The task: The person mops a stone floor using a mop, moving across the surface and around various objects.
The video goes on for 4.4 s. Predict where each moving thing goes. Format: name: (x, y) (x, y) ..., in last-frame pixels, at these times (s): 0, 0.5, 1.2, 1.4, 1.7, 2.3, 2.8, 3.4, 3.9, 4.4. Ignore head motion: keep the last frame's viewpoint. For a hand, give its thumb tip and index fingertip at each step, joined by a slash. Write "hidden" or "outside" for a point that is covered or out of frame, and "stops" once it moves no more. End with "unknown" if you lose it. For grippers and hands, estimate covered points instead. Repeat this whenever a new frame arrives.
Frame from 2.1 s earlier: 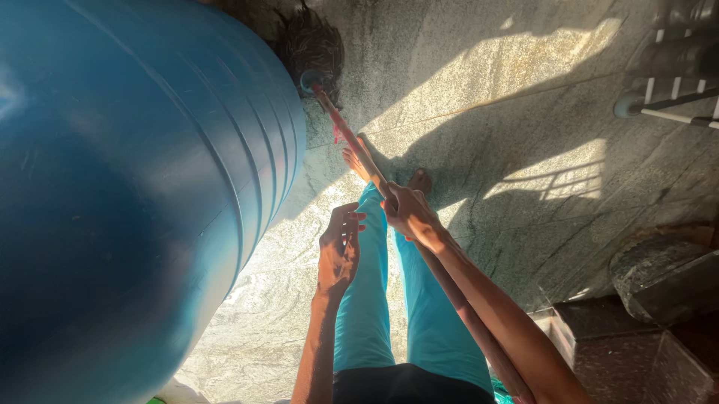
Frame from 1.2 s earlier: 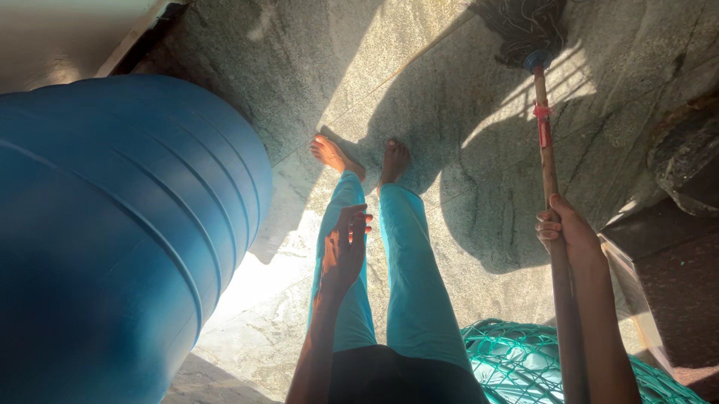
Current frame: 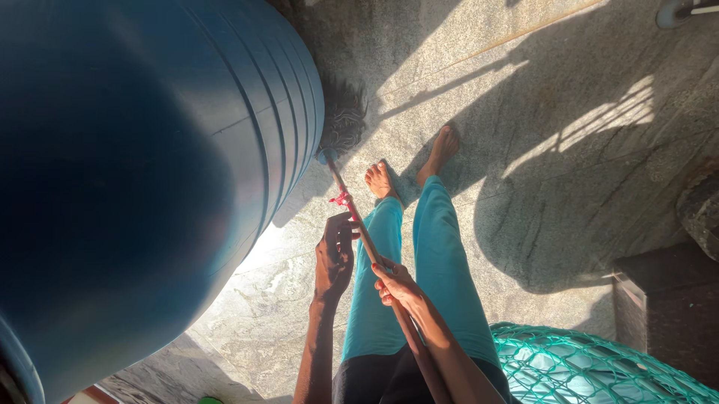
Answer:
string mop with long red and wooden handle: (355, 215) (386, 210) (595, 161) (629, 205) (619, 228) (507, 148) (506, 133) (588, 251) (559, 204) (517, 155)
left hand: (347, 226)/(351, 217) (340, 230)/(346, 223) (450, 210)/(446, 201) (481, 213)/(474, 207) (504, 222)/(496, 218) (463, 217)/(452, 209) (456, 211)/(445, 204) (460, 211)/(444, 206) (446, 193)/(432, 190) (394, 288)/(401, 306)
right hand: (374, 265)/(373, 258) (398, 256)/(396, 252) (587, 204)/(578, 211) (616, 237)/(609, 244) (606, 256)/(592, 254) (485, 184)/(470, 176) (454, 197)/(441, 196) (545, 276)/(533, 268) (512, 235)/(501, 220) (463, 179)/(448, 181)

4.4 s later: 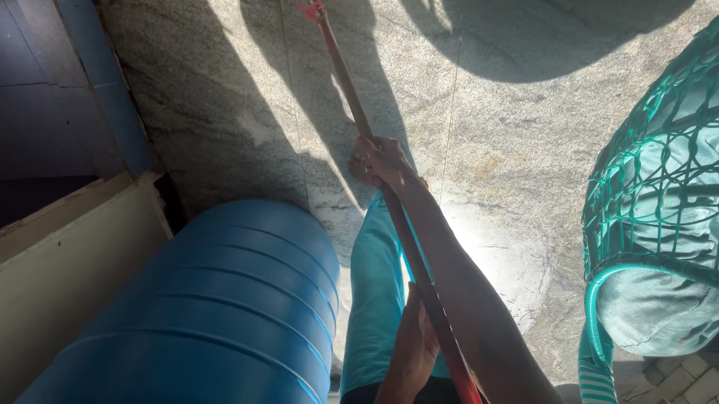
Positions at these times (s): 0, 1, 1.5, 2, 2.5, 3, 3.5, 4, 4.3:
string mop with long red and wooden handle: (343, 76) (540, 133) (413, 147) (348, 210) (447, 201) (406, 225) (326, 270) (472, 206) (543, 255)
left hand: (412, 287)/(445, 286) (449, 296)/(460, 310) (407, 336)/(428, 342) (408, 386)/(417, 377) (440, 336)/(464, 342) (417, 378)/(439, 380) outside/(434, 403) (484, 366)/(500, 370) (504, 395)/outside
right hand: (359, 137)/(359, 151) (505, 179)/(493, 186) (408, 193)/(409, 203) (361, 241)/(365, 244) (446, 202)/(446, 209) (408, 237)/(410, 238) (345, 292)/(356, 293) (473, 232)/(472, 241) (531, 273)/(524, 276)

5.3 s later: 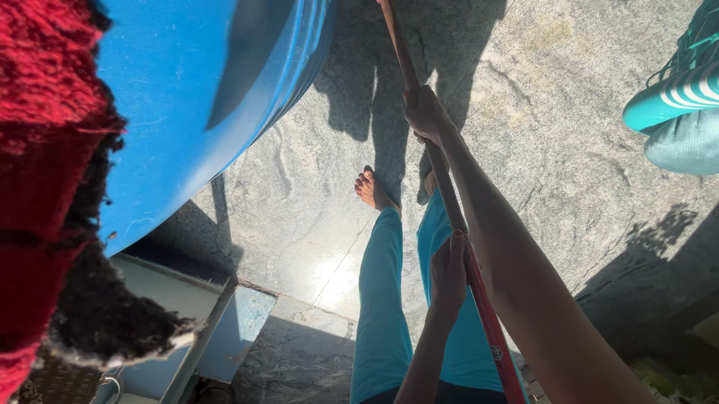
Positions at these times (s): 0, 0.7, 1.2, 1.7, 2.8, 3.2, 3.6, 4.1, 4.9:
string mop with long red and wooden handle: (404, 62) (449, 145) (442, 125) (495, 30) (609, 228) (535, 144) (404, 139) (413, 180) (535, 297)
left hand: (456, 229)/(474, 238) (445, 212)/(449, 212) (426, 209)/(432, 201) (443, 181)/(446, 176) (435, 237)/(440, 232) (418, 244)/(424, 239) (384, 256)/(390, 246) (399, 277)/(403, 270) (435, 299)/(437, 292)
right hand: (407, 90)/(412, 99) (472, 227)/(478, 241) (460, 183)/(465, 198) (508, 85)/(501, 102) (603, 257)/(584, 262) (531, 187)/(513, 197) (409, 185)/(405, 197) (426, 233)/(431, 234) (525, 340)/(520, 350)

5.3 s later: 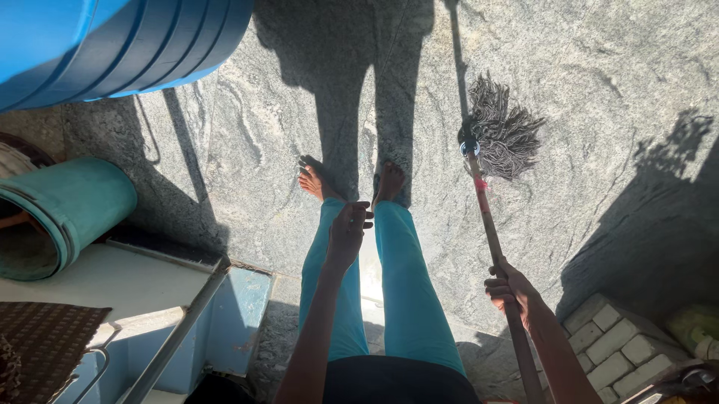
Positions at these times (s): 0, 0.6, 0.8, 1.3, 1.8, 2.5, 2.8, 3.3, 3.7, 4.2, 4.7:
string mop with long red and wooden handle: (489, 222) (329, 150) (277, 161) (231, 200) (274, 205) (220, 165) (113, 137) (57, 136) (70, 105) (92, 142) (152, 154)
left hand: (362, 211)/(369, 207) (287, 221)/(296, 215) (249, 230)/(259, 222) (226, 264)/(234, 254) (267, 266)/(275, 260) (243, 232)/(249, 225) (195, 242)/(203, 233) (172, 233)/(180, 225) (159, 237)/(171, 229) (175, 244)/(188, 236) (180, 236)/(191, 228)
right hand: (503, 258)/(496, 272) (352, 186)/(349, 204) (301, 189)/(305, 207) (261, 223)/(273, 235) (310, 228)/(326, 237) (251, 182)/(272, 186) (148, 151)/(170, 156) (63, 139)/(89, 143) (24, 112)/(49, 114) (51, 146)/(71, 139) (187, 164)/(203, 156)

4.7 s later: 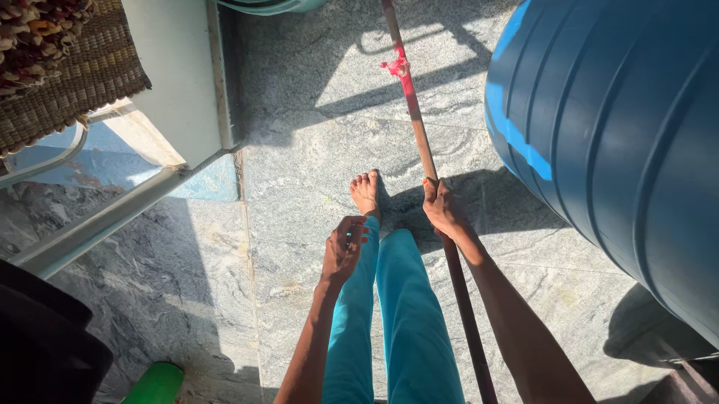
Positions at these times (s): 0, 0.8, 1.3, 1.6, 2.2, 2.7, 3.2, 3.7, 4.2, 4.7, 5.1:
string mop with long red and wooden handle: (417, 119) (495, 301) (433, 235) (352, 186) (289, 218) (280, 281) (346, 291) (496, 339) (450, 339) (296, 351) (334, 367)
left hand: (359, 224)/(364, 220) (381, 270)/(383, 260) (354, 281)/(357, 271) (322, 283)/(326, 273) (274, 295)/(281, 285) (276, 296)/(280, 290) (320, 300)/(321, 294) (371, 326)/(370, 322) (358, 349)/(358, 342) (278, 367)/(280, 357) (293, 376)/(294, 369)
right hand: (427, 185)/(434, 194) (519, 381)/(528, 390) (464, 295)/(480, 285) (367, 227)/(382, 227) (300, 267)/(317, 268) (293, 341)/(305, 337) (352, 348)/(358, 337) (484, 388)/(489, 371) (438, 384)/(436, 380) (296, 393)/(298, 385) outside/(335, 397)

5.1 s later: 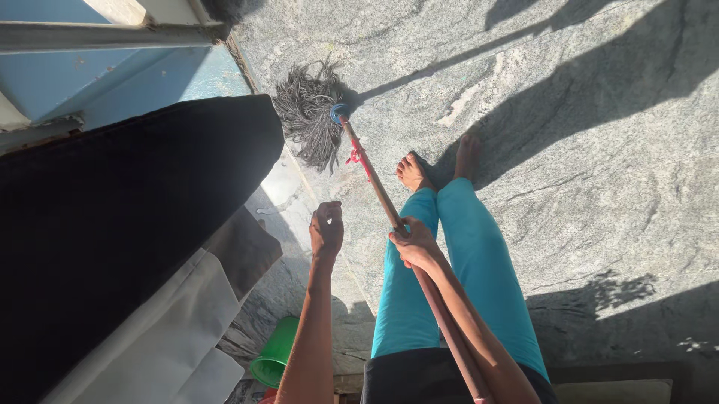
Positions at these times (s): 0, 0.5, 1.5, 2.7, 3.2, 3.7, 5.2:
string mop with long red and wooden handle: (376, 185) (574, 152) (426, 219) (541, 256) (615, 318) (472, 290) (605, 376)
left hand: (334, 209)/(337, 205) (391, 224)/(390, 219) (374, 296)/(374, 291) (411, 313)/(411, 309) (435, 315)/(432, 309) (374, 322)/(375, 315) (473, 339)/(467, 330)
right hand: (388, 233)/(396, 225) (584, 212)/(581, 208) (446, 257)/(446, 261) (550, 303)/(548, 302) (616, 362)/(606, 351) (475, 333)/(468, 331) (577, 401)/(571, 402)

